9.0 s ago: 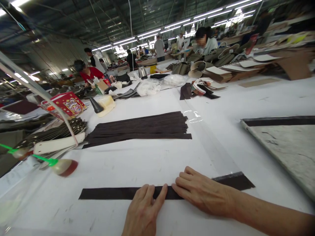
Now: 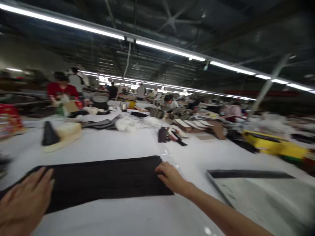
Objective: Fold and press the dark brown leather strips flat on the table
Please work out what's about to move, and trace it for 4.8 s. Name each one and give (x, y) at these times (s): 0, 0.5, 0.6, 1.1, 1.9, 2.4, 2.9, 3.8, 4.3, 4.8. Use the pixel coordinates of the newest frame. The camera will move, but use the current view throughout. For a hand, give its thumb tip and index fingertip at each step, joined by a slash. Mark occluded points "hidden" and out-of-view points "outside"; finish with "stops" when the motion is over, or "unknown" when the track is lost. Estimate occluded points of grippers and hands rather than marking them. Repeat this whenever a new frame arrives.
dark brown leather strip: hidden (263, 175) (267, 176) (269, 176) (275, 176) outside hidden outside outside outside
right hand: (164, 176)/(159, 173) (221, 179)/(219, 175) (220, 179)/(219, 176) (220, 176)/(221, 176) (244, 168)/(245, 169) unknown

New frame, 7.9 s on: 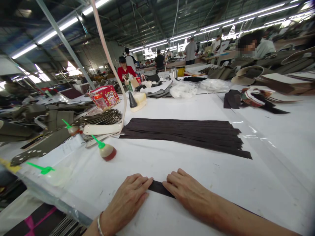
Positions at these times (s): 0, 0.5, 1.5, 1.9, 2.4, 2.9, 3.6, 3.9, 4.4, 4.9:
dark brown leather strip: (226, 204) (227, 204) (231, 208) (232, 209) (238, 212) (238, 212) (257, 218) (264, 220) (277, 226) (290, 229)
left hand: (145, 191)/(155, 179) (151, 197)/(162, 182) (174, 202)/(187, 189) (172, 202)/(195, 191) (181, 200)/(199, 195) (193, 200)/(215, 192) (217, 211)/(241, 204) (214, 211)/(251, 208) (216, 210)/(253, 210) outside/(277, 228)
right hand: (171, 188)/(168, 191) (179, 192)/(173, 193) (209, 200)/(205, 203) (234, 207)/(222, 205) (249, 212)/(236, 211) (254, 214)/(249, 219) (285, 225)/(278, 229) (297, 229)/(287, 230) outside/(299, 231) (307, 224)/(300, 233)

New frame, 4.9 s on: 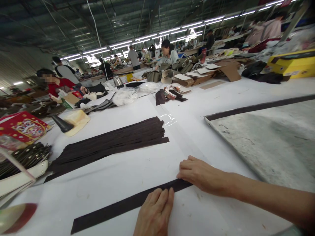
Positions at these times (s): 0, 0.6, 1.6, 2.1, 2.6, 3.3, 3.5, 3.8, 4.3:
dark brown leather strip: (177, 185) (172, 188) (162, 189) (157, 192) (149, 193) (146, 194) (147, 193) (146, 195) (146, 199)
left hand: (167, 207)/(173, 189) (156, 206)/(164, 189) (159, 198)/(170, 185) (140, 203)/(154, 187) (140, 202)/(157, 188) (164, 194)/(177, 182) (167, 196)/(180, 180) (171, 195)/(185, 182) (176, 193)/(190, 184)
right hand: (183, 176)/(183, 183) (175, 182)/(175, 184) (189, 181)/(185, 181) (177, 189)/(178, 191) (186, 186)/(183, 188) (196, 185)/(191, 187) (198, 186)/(193, 187) (203, 187)/(197, 186) (214, 186)/(206, 185)

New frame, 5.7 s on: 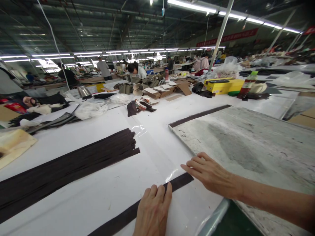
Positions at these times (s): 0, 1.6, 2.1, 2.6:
dark brown leather strip: (125, 218) (129, 209) (116, 220) (127, 209)
left hand: (158, 199)/(170, 183) outside/(127, 211) outside outside

